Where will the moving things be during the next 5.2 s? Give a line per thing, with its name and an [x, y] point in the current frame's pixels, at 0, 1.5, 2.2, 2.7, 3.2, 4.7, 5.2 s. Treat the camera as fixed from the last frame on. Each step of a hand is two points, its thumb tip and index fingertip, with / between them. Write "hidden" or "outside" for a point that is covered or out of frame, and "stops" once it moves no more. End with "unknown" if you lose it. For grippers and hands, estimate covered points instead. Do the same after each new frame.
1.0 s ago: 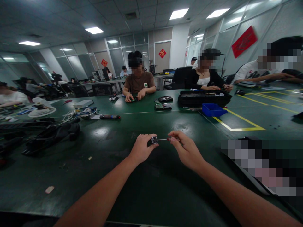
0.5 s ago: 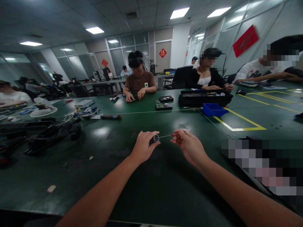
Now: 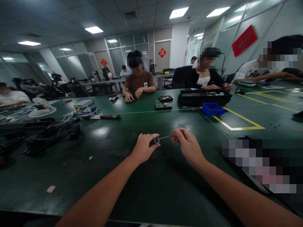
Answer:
small red-handled screwdriver: [169, 136] [171, 134] [174, 132] [174, 132] [174, 132] [172, 135] [171, 135]
black cylinder with silver rim: [155, 141] [154, 141] [150, 134] hidden hidden hidden hidden
left hand: [159, 144]/[160, 135] [158, 145]/[159, 137] [154, 137]/[154, 131] [162, 143]/[160, 139] [140, 129]/[140, 132] unknown
right hand: [176, 130]/[173, 132] [179, 128]/[176, 130] [183, 128]/[180, 129] [183, 128]/[179, 129] [182, 129]/[179, 129] [180, 129]/[176, 131] [179, 130]/[175, 131]

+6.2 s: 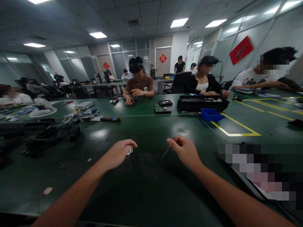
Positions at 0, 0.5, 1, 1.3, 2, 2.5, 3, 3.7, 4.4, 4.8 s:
small red-handled screwdriver: [167, 150] [170, 147] [168, 141] [168, 140] [167, 143] [167, 144] [168, 142] stops
black cylinder with silver rim: [128, 150] [154, 147] [154, 146] stops
left hand: [130, 147]/[136, 147] [155, 151]/[158, 144] [157, 150]/[159, 142] [156, 148]/[158, 140] stops
right hand: [168, 139]/[171, 145] [174, 136]/[172, 140] [175, 135]/[171, 137] [175, 135]/[172, 137] [172, 139]/[168, 141] [173, 137]/[168, 138] [177, 132]/[173, 138] [172, 136]/[170, 138] [172, 138]/[169, 139] [174, 136]/[171, 138]

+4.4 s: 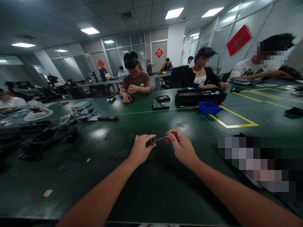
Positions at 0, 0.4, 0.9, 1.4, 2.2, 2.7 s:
black cylinder with silver rim: [151, 141] [151, 142] [152, 143] [151, 143] [145, 143] [145, 141]
left hand: [154, 144]/[156, 136] [155, 145]/[156, 136] [156, 147]/[156, 138] [155, 146]/[156, 137] [151, 141]/[152, 140] [150, 140]/[151, 140]

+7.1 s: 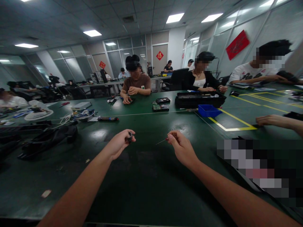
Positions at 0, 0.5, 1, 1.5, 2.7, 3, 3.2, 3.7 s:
small red-handled screwdriver: [165, 140] [166, 144] [162, 138] [162, 140] [167, 137] [169, 132] stops
black cylinder with silver rim: [129, 137] [151, 147] [147, 141] [149, 142] [149, 143] [151, 143] [159, 149] hidden
left hand: [130, 136]/[134, 134] [153, 152]/[154, 145] [152, 144]/[152, 139] [153, 146]/[154, 140] [153, 146]/[153, 142] [154, 145]/[156, 138] [165, 152]/[164, 144] [170, 152]/[168, 150]
right hand: [169, 135]/[167, 137] [168, 136]/[168, 141] [168, 136]/[166, 135] [165, 137]/[166, 141] [172, 131]/[171, 134] [175, 129]/[173, 129] stops

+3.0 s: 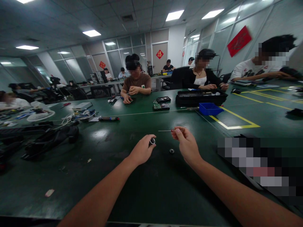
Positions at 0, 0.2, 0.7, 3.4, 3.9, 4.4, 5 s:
small red-handled screwdriver: [169, 131] [170, 130] [170, 130] [168, 134] [168, 133] [167, 135] [169, 145]
black cylinder with silver rim: [151, 142] [159, 148] hidden hidden hidden hidden hidden
black cylinder with silver rim: hidden hidden hidden hidden hidden [47, 150] [149, 141]
left hand: [154, 144]/[156, 137] [165, 151]/[164, 143] [171, 151]/[169, 149] unknown
right hand: [176, 128]/[174, 128] [177, 128]/[174, 128] [177, 128]/[175, 128] [174, 129]/[172, 130] [174, 129]/[172, 130] [173, 130]/[171, 132] [170, 131]/[171, 138]

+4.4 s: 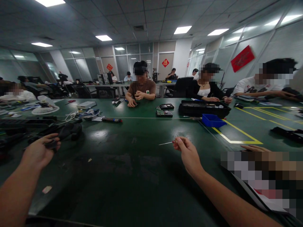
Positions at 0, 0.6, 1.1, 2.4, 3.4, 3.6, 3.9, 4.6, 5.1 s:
small red-handled screwdriver: [170, 143] [172, 153] [169, 144] stops
black cylinder with silver rim: [51, 144] [152, 146] [155, 148] stops
left hand: [57, 142]/[58, 137] [152, 150]/[154, 140] [158, 152]/[160, 143] stops
right hand: [177, 138]/[174, 140] [174, 139]/[174, 146] [175, 139]/[173, 140] [173, 143]/[172, 142] [174, 141]/[172, 143] [174, 142]/[171, 144] [175, 139]/[173, 141] stops

